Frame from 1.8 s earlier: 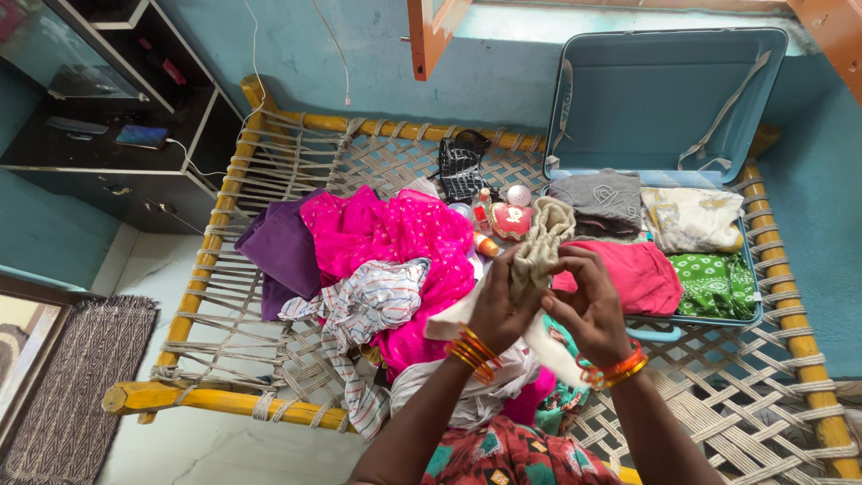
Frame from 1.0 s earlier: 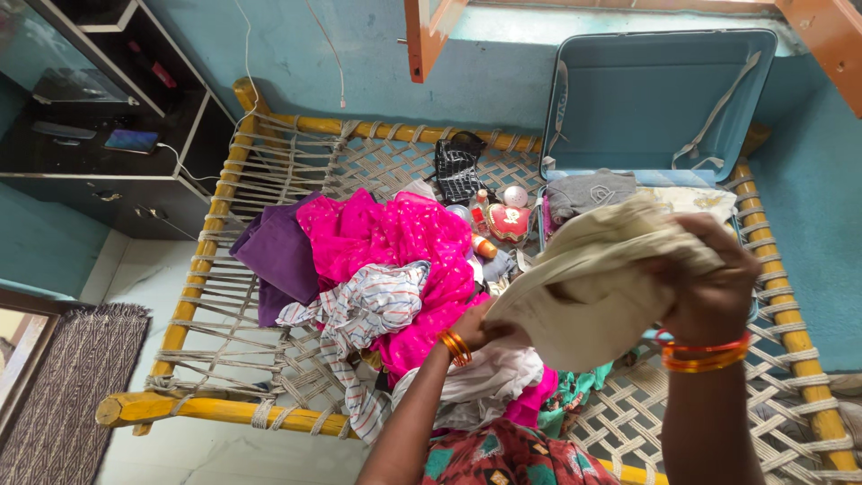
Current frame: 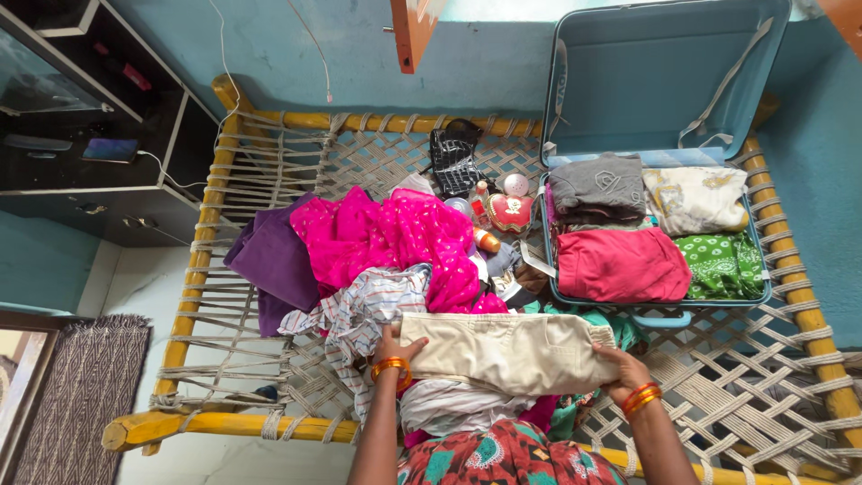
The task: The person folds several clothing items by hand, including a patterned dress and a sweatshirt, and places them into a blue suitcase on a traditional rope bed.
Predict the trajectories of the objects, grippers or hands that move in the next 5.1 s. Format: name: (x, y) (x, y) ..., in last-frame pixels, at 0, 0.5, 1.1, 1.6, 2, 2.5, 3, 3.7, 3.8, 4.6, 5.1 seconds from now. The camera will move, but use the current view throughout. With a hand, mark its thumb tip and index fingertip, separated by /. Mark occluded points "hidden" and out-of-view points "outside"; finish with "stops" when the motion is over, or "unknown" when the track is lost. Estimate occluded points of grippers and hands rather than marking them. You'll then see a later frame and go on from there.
beige trousers: (505, 352) (497, 356) (520, 359) (532, 345) (594, 338) (706, 308) (692, 191) (679, 170) (674, 173) (658, 194) (676, 196)
left hand: (423, 338)/(395, 330) (415, 332)/(407, 313) (486, 344)/(472, 323) (523, 337)/(512, 332) (590, 342)/(586, 331) (650, 309)/(651, 283) (661, 207)/(637, 191) (637, 199)/(633, 170) (633, 203)/(615, 169) (618, 222)/(592, 191) (591, 300)/(581, 284)
right hand: (595, 343)/(594, 343) (579, 351)/(576, 348) (568, 353)/(568, 341) (541, 349)/(552, 330) (598, 347)/(626, 319) (722, 306)/(714, 276) (692, 218)/(708, 204) (649, 206)/(644, 180) (634, 208)/(633, 183) (614, 222)/(615, 201) (591, 279)/(589, 257)

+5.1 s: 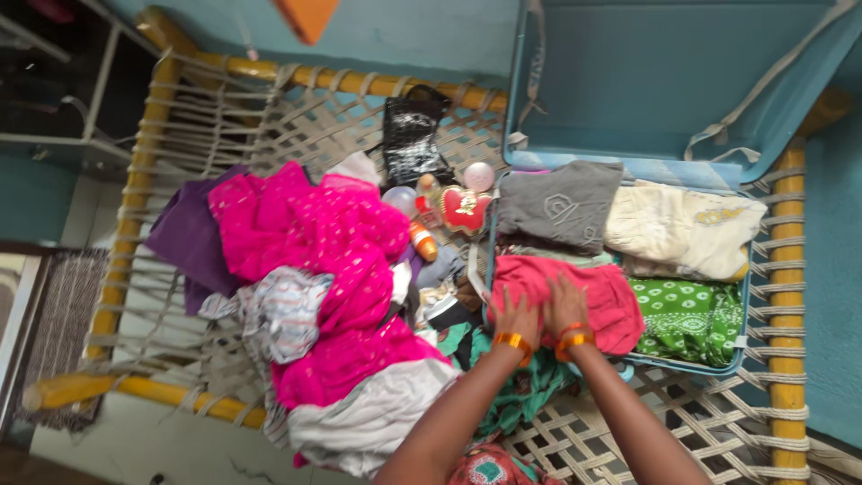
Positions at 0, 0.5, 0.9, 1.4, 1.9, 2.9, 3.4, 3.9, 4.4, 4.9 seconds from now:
white cloth: (366, 415) (367, 405) (446, 388) (446, 376) (413, 480) (385, 480) (424, 442) (423, 477) (454, 437) (422, 463)
bright pink dotted dress: (330, 256) (330, 256) (349, 310) (353, 317) (276, 356) stops
left hand: (536, 328)/(532, 306) (437, 394)/(439, 385) (324, 349)/(325, 341) (342, 327)/(336, 317) outside (334, 441)/(380, 429) (342, 440)/(354, 421) (246, 443)/(276, 417) (411, 465)/(432, 427) (402, 477)/(407, 415)
right hand: (545, 302)/(549, 276) (460, 435)/(453, 416) (460, 386)/(465, 372) (443, 409)/(460, 374) (440, 464)/(443, 417) (492, 422)/(502, 416) (498, 419)/(477, 393) (628, 441)/(618, 395) (506, 469)/(526, 426) (449, 473)/(427, 435)

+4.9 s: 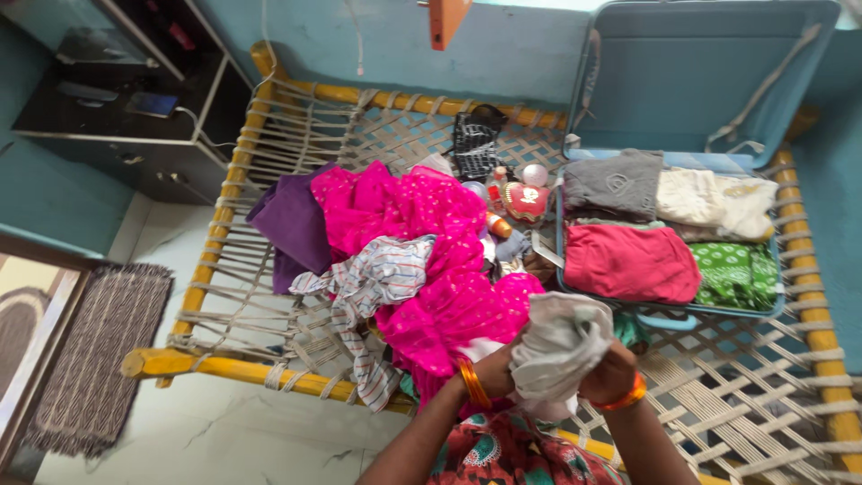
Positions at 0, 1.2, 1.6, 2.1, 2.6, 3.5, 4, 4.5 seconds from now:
white cloth: (559, 348) (295, 347) (282, 328) stops
white striped shirt: (374, 276) (374, 276) (374, 276) (374, 276) (402, 303) (509, 328) (529, 335) (533, 338)
left hand: (531, 375)/(531, 322) (340, 338)/(321, 326) (371, 278)/(335, 256) (508, 316)/(508, 306) (472, 309)/(460, 306) (482, 318)/(487, 319) (455, 305)/(470, 307) (499, 311)/(512, 313)
right hand: (595, 337)/(567, 317) (500, 355)/(503, 342) (487, 361)/(490, 346) (518, 318)/(501, 322) (519, 323)/(504, 332) (562, 341)/(559, 322) (580, 350)/(577, 335) (587, 344)/(589, 320)

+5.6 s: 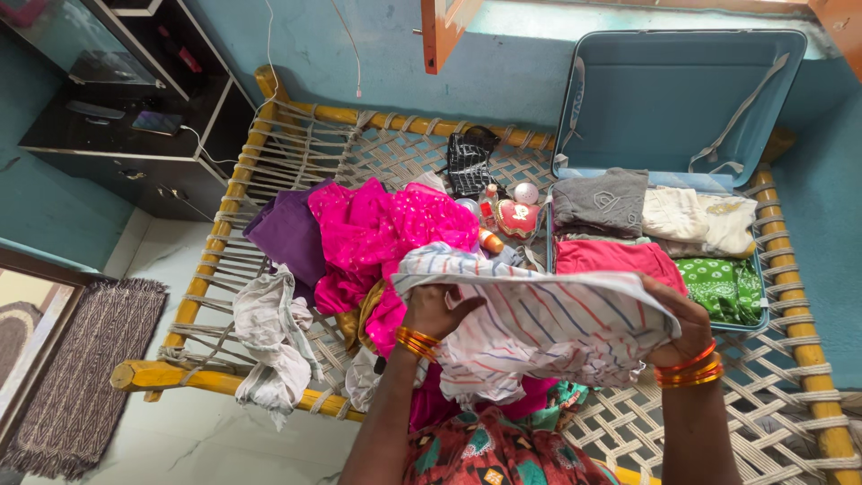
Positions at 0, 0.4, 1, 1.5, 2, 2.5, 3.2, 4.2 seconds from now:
white striped shirt: (532, 323) (504, 323) (465, 338) (466, 305) (488, 344) (509, 348) (503, 360) (483, 358)
right hand: (655, 286)/(625, 272) (576, 336)/(568, 280) (540, 349)/(540, 320) (635, 294)/(642, 278) (519, 380)/(520, 358) (558, 426)/(551, 415) (555, 338)/(555, 316) (537, 374)/(539, 328)

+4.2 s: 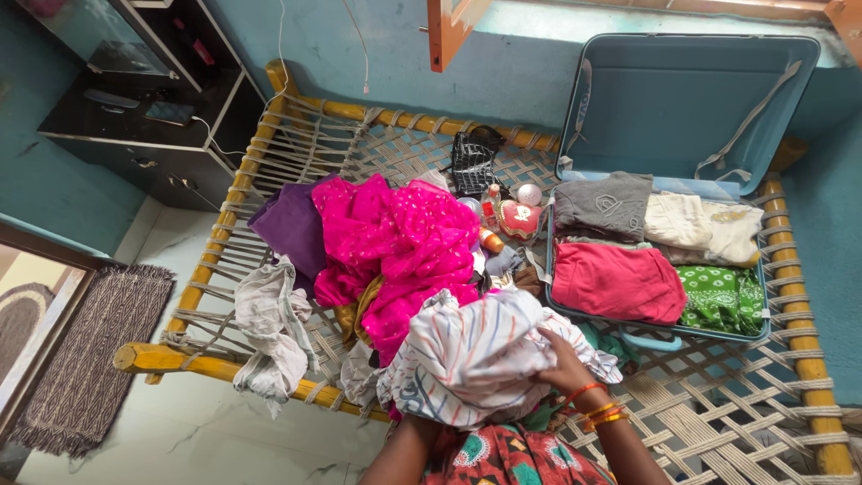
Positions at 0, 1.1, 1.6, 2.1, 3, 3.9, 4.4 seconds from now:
white striped shirt: (478, 357) (459, 358) (479, 362) (479, 371) (509, 364) (481, 364) (464, 383)
left hand: (478, 344)/(488, 345) (442, 339)/(450, 339) (433, 348)/(441, 347) (466, 358)/(473, 358) (492, 378)/(498, 378) (464, 364)/(470, 364) (447, 364)/(454, 363)
right hand: (534, 377)/(538, 332) (568, 363)/(557, 341) (583, 326)/(575, 315) (558, 334)/(552, 323) (604, 250)/(587, 237) (566, 347)/(587, 339) (527, 310)/(533, 300)

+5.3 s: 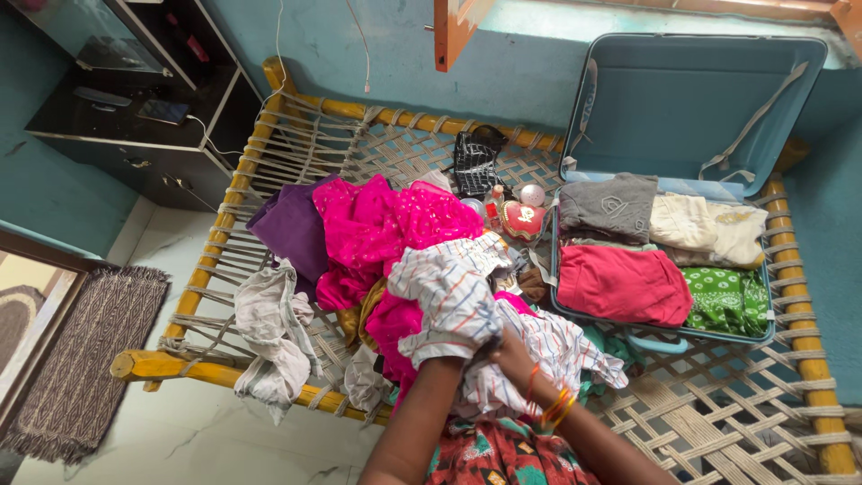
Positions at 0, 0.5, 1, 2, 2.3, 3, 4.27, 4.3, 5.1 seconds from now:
white striped shirt: (478, 321) (539, 320) (522, 298) (557, 197) (539, 228) (502, 276) (487, 331) (487, 331) (497, 344)
left hand: (475, 288)/(479, 285) (519, 306)/(522, 303) (568, 268)/(574, 242) (511, 119)/(517, 28) (535, 172)/(536, 89) (505, 253)/(502, 240) (480, 292)/(461, 277) (479, 294)/(460, 276) (517, 310)/(507, 289)
right hand: (482, 352)/(472, 340) (567, 278)/(574, 255) (559, 282)/(608, 248) (709, 153)/(727, 168) (615, 178)/(628, 175) (584, 270)/(585, 248) (528, 310)/(543, 280) (531, 310)/(545, 283) (522, 341)/(526, 297)

